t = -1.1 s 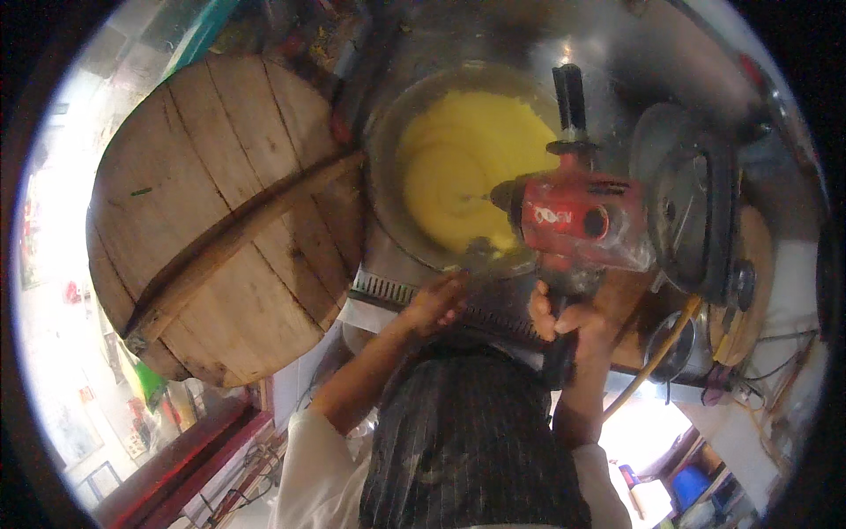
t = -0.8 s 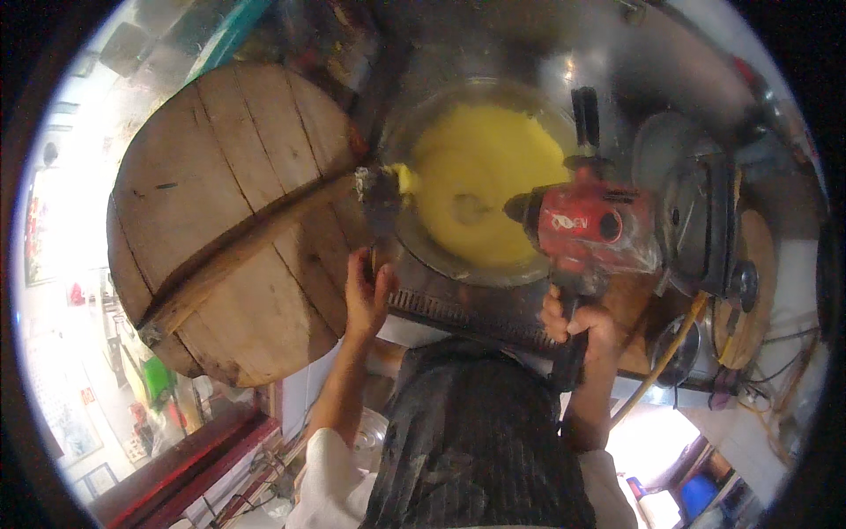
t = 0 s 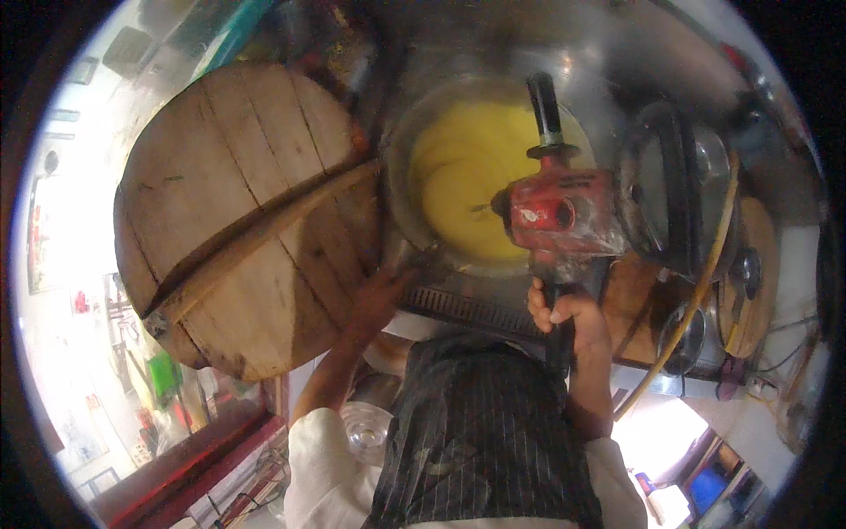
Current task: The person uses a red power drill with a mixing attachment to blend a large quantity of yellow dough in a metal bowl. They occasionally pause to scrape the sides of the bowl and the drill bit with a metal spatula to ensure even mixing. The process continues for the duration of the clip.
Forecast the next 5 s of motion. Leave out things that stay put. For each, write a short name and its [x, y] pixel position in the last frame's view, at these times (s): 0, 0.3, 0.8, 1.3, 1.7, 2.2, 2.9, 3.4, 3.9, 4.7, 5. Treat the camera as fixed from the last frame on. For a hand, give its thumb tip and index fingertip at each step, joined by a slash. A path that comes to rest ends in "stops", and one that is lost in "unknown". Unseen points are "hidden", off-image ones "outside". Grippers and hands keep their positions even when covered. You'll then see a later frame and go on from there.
red power drill with mixing attachment: [562, 214] [562, 212] [566, 214] [557, 219] [572, 220] [568, 229] [566, 231] [578, 235] [588, 224] [605, 224] [593, 220]
metal spatula: [423, 258] [445, 246] [398, 241] [392, 193] [416, 168] [367, 201] [362, 189] [403, 136] [416, 82] [450, 65] [426, 56]
left hand: [401, 291]/[413, 276] [416, 276]/[419, 260] [399, 269]/[405, 246] [400, 234]/[406, 221] [394, 223]/[403, 212] [381, 247]/[369, 234] [376, 248]/[366, 235] [402, 182]/[397, 168] [407, 83]/[401, 77] [422, 85]/[421, 84] [414, 87]/[412, 84]
right hand: [560, 315]/[539, 284] [562, 314]/[541, 285] [562, 317]/[541, 289] [559, 322]/[540, 292] [566, 319]/[547, 289] [562, 326]/[543, 294] [561, 326]/[544, 295] [566, 329]/[550, 297] [571, 300]/[555, 278] [569, 263]/[552, 250] [571, 268]/[552, 254]

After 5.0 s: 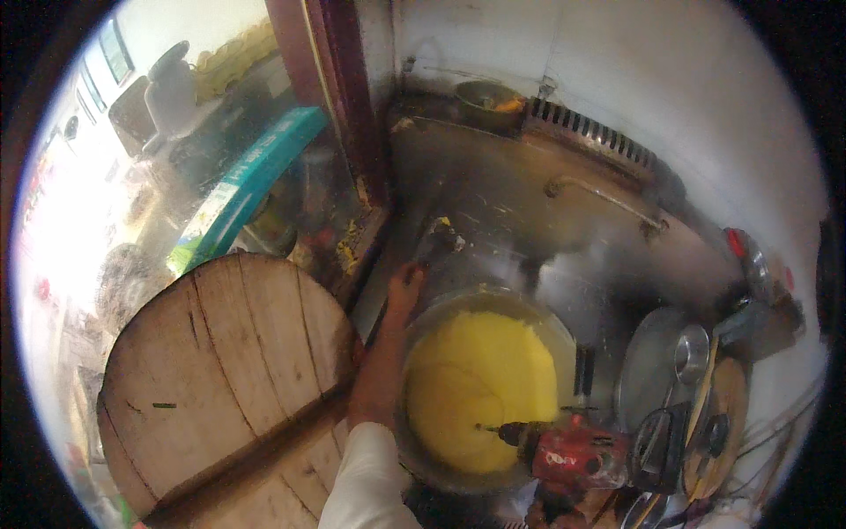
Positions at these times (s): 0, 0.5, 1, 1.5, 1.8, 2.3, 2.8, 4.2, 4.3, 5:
red power drill with mixing attachment: [579, 456] [568, 460] [561, 483] [555, 492] [552, 494] [492, 497] [491, 469] [492, 519] [493, 518] outside
metal spatula: [440, 241] [428, 350] [392, 395] [370, 467] [390, 476] hidden hidden hidden hidden hidden
left hand: [422, 274]/[420, 268] [436, 339]/[435, 331] [381, 445]/[384, 429] [361, 500]/[367, 482] [377, 516]/[375, 497] [493, 422]/[508, 408] [467, 417]/[453, 418] [471, 478]/[462, 480] [480, 479]/[470, 482] [495, 492]/[486, 488]
right hand: [553, 499]/[537, 483] outside/[538, 523] outside outside outside [476, 528]/[469, 506] [484, 496]/[488, 470] outside/[491, 511] outside/[492, 510] outside/[508, 527]

